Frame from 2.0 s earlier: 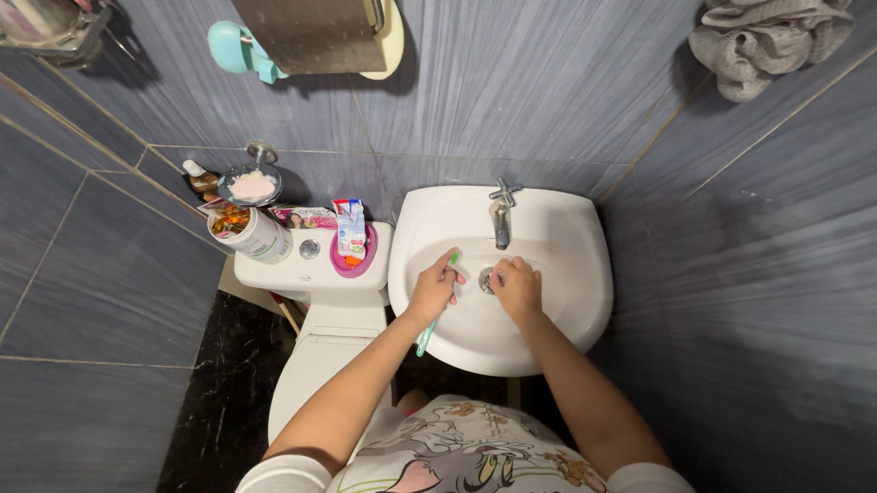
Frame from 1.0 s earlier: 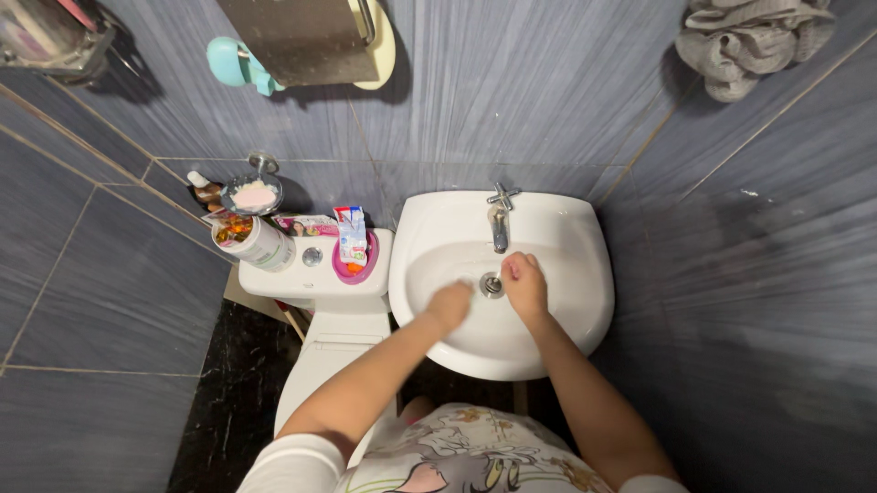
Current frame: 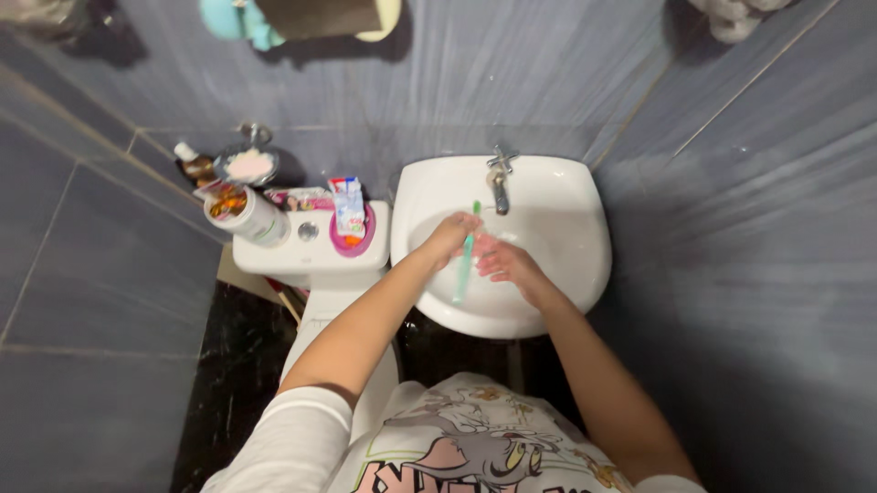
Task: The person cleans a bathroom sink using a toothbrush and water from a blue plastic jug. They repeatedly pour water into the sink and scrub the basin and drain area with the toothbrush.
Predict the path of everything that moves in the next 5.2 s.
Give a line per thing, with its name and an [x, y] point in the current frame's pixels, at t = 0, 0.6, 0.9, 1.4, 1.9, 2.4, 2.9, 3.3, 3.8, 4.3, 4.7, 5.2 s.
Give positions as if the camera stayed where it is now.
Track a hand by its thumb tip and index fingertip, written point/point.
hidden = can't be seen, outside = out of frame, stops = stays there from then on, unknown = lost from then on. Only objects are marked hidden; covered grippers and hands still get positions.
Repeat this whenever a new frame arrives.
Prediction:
green and white toothbrush: [467, 252] [533, 277] [530, 283] [532, 280] [532, 276] [530, 278] [528, 279] [527, 276] [526, 278] [524, 277] [526, 278] [517, 281]
left hand: [475, 221]/[479, 221] [413, 313]/[423, 289] [391, 325]/[419, 289] [392, 323]/[421, 286] [405, 321]/[425, 281] [408, 324]/[425, 282] [408, 327]/[424, 282] [410, 330]/[423, 283] [407, 330]/[423, 284] [406, 329]/[423, 283] [408, 329]/[425, 284] [411, 321]/[423, 287]
right hand: [496, 247]/[485, 253] [534, 301]/[534, 287] [527, 310]/[529, 294] [527, 312]/[528, 294] [528, 308]/[531, 288] [526, 309]/[529, 290] [525, 311]/[529, 290] [525, 311]/[530, 290] [524, 313]/[526, 292] stops

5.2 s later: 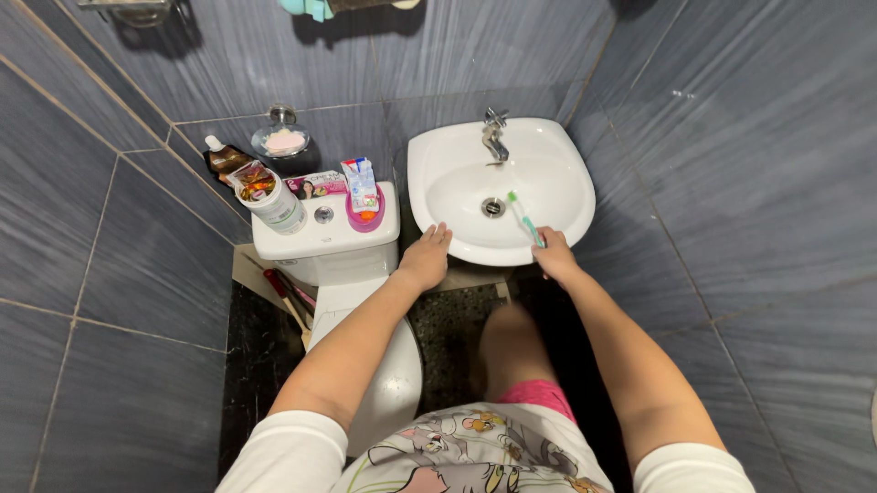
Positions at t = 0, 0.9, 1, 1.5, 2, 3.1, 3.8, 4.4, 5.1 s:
green and white toothbrush: [526, 220] [508, 219] [511, 216] [509, 215] [514, 193] [490, 198] [491, 186] [485, 192] [491, 195]
left hand: [441, 261]/[448, 232] [452, 201]/[450, 204] [452, 202]/[450, 205] [453, 202]/[451, 206] [449, 211]/[450, 173] [446, 204]/[450, 174] [452, 200]/[445, 165] stops
right hand: [533, 248]/[534, 235] [522, 222]/[520, 218] [525, 223]/[524, 220] [522, 221]/[521, 215] [519, 209]/[523, 203] [508, 209]/[513, 214] [505, 203]/[508, 207] [501, 212]/[500, 207] [501, 211]/[493, 221]

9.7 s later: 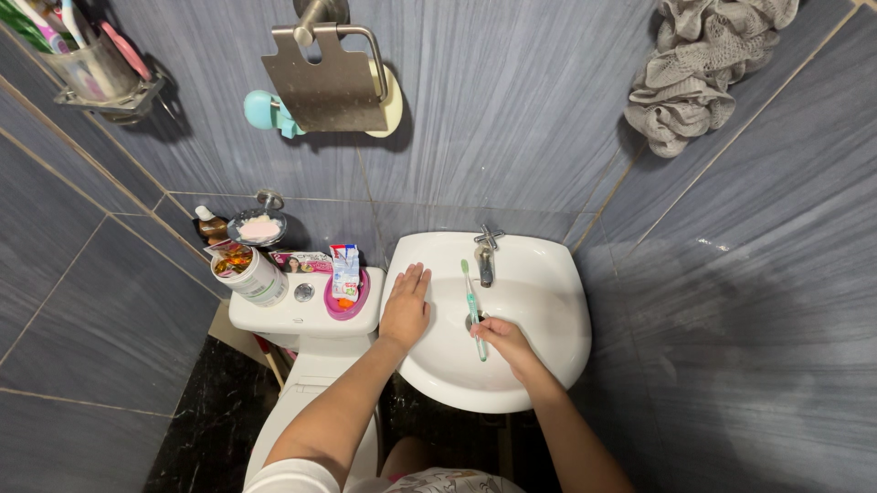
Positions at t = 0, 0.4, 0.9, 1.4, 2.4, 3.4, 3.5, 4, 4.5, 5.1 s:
green and white toothbrush: [474, 308] [474, 321] [474, 307] [474, 306] [470, 307] [465, 290] [476, 327] [470, 307] [469, 302] [466, 300]
right hand: [477, 330]/[473, 336] [473, 330]/[472, 327] [476, 328]/[472, 331] [476, 327]/[472, 329] [474, 325]/[472, 329] [475, 326]/[467, 319] [477, 328]/[467, 317] [466, 333]/[458, 332] [467, 328]/[458, 333] [472, 321]/[468, 342]

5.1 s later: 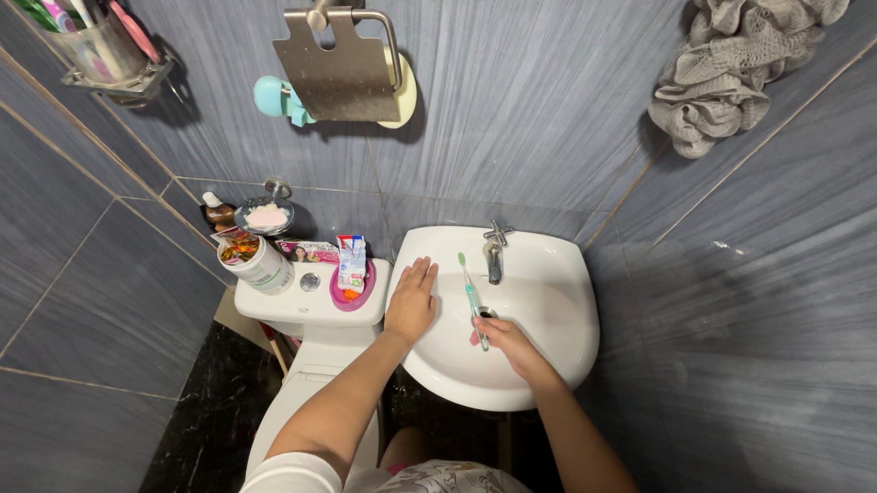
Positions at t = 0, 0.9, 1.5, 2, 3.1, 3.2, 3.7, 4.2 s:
right hand: [479, 321]/[474, 342] [477, 322]/[470, 323] stops

